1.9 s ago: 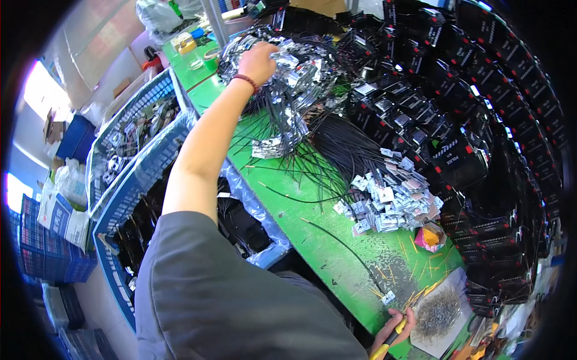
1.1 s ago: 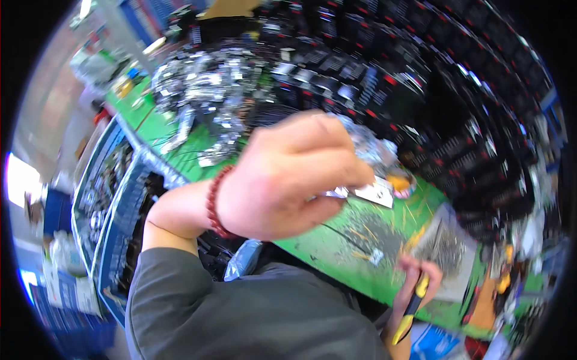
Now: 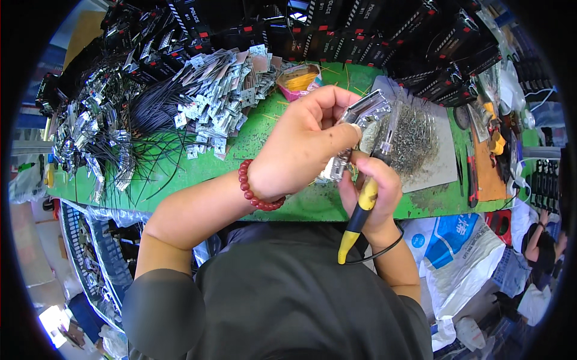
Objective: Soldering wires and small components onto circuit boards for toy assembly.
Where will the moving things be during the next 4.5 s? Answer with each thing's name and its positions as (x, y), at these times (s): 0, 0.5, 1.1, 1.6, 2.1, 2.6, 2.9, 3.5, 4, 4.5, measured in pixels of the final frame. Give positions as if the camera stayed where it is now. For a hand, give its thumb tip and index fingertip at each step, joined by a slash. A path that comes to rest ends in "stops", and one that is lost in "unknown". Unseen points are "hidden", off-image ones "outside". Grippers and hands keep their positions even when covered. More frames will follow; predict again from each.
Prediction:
yellow and black soldering iron: (370, 191) (369, 198) (370, 185) (370, 198) (363, 200) (361, 184) (357, 189) (360, 189) (363, 200) (366, 199)
bunch of small circuit boards with black wires: (355, 126) (341, 136) (228, 147) (216, 155) (204, 163) (193, 166) stops
left hand: (359, 132)/(364, 105) (346, 135)/(350, 118) (229, 151)/(219, 119) (257, 175)/(268, 147) (318, 189)/(318, 184) (317, 192)/(316, 188) (320, 190)/(318, 188) (319, 189)/(318, 186) stops
right hand: (339, 169)/(359, 162) (340, 169)/(353, 172) (362, 176)/(357, 165) (352, 186)/(354, 179) (342, 188)/(347, 181) (336, 179)/(342, 167) (336, 181)/(338, 172) (333, 189)/(339, 173) (340, 188)/(349, 177) (347, 189)/(353, 177)

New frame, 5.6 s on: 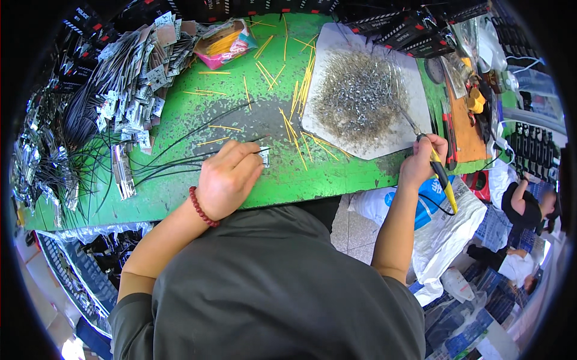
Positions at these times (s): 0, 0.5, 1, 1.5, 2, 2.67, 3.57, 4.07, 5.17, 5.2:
yellow and black soldering iron: (433, 157) (429, 167) (347, 190) (340, 189) (341, 187) (343, 189) (343, 186) (310, 153) (316, 167) (315, 167)
right hand: (424, 135)/(427, 137) (416, 149)/(421, 148) (324, 182)/(334, 175) (314, 183)/(326, 174) (318, 181)/(328, 173) (317, 181)/(330, 173) (319, 178)/(331, 169) (288, 141)/(285, 121) (288, 156)/(294, 134) (287, 156)/(294, 134)

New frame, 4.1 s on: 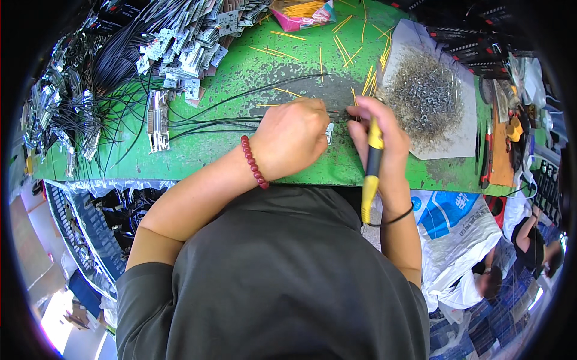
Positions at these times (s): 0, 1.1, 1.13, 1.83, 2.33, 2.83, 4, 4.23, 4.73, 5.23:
yellow and black soldering iron: (375, 140) (377, 155) (377, 155) (365, 147) (407, 179) (393, 178) (394, 177) (393, 177) (397, 178) (399, 179)
right hand: (353, 123)/(358, 102) (349, 138)/(364, 117) (349, 138)/(365, 117) (342, 135)/(348, 114) (403, 169)/(390, 147) (372, 166)/(383, 159) (372, 163)/(382, 158) (371, 162)/(381, 157) (377, 163)/(386, 158) (379, 164)/(388, 160)

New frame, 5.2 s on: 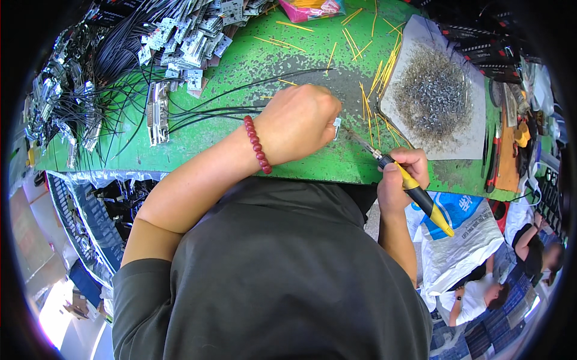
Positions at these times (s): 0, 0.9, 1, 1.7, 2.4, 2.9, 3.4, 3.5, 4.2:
yellow and black soldering iron: (405, 178) (420, 185) (427, 185) (487, 170) (486, 170) (426, 182) (406, 178) (409, 179) (409, 182)
left hand: (325, 123)/(319, 120) (323, 124)/(317, 122) (321, 124)/(315, 122) (318, 124)/(319, 121) (317, 126)/(319, 122) (326, 124)/(324, 118) (328, 125)/(327, 119) (328, 126)/(328, 120) (324, 127)/(331, 122)
right hand: (386, 162)/(394, 158) (407, 167)/(415, 163) (413, 165)/(421, 162) (487, 150)/(485, 153) (489, 151)/(487, 154) (418, 168)/(421, 161) (391, 162)/(399, 158) (394, 164)/(402, 158) (394, 166)/(403, 160)

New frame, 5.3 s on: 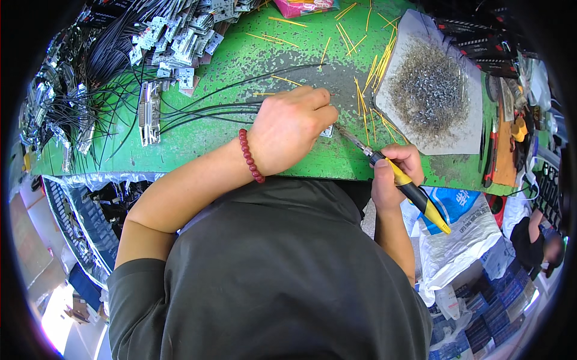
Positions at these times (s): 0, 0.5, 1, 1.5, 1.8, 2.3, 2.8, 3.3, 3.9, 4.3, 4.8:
yellow and black soldering iron: (397, 175) (403, 174) (417, 173) (410, 176) (364, 145) (358, 139) (403, 153) (399, 171) (394, 168) (402, 172) (400, 172)
right hand: (377, 158)/(385, 155) (390, 159)/(396, 153) (409, 164)/(428, 137) (395, 156)/(404, 134) (342, 135)/(350, 115) (336, 134)/(342, 105) (383, 141)/(386, 109) (381, 154)/(390, 150) (370, 152)/(383, 148) (384, 157)/(395, 153) (384, 160)/(394, 154)

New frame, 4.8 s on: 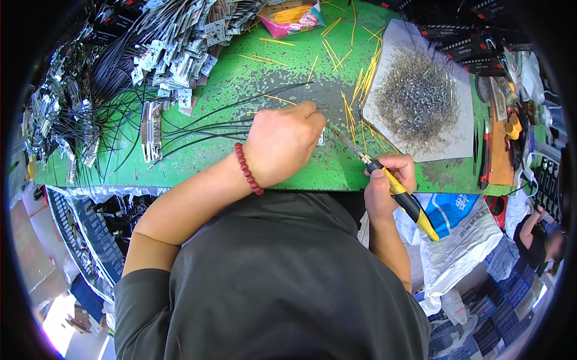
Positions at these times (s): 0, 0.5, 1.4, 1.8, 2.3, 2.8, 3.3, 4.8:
yellow and black soldering iron: (390, 181) (392, 183) (393, 177) (379, 146) (367, 130) (369, 158) (377, 158) (325, 146)
left hand: (315, 130)/(311, 132) (313, 130)/(310, 129) (293, 87)/(289, 81) (296, 127)/(296, 121) (296, 135)/(298, 126) (302, 148)/(303, 140) (308, 145)/(305, 140) (301, 151)/(296, 147)
right hand: (374, 170)/(384, 163) (375, 170)/(385, 163) (385, 167)/(393, 154) (344, 136)/(359, 108) (330, 123)/(340, 96) (329, 145)/(350, 118) (340, 145)/(361, 123) (311, 140)/(308, 119)

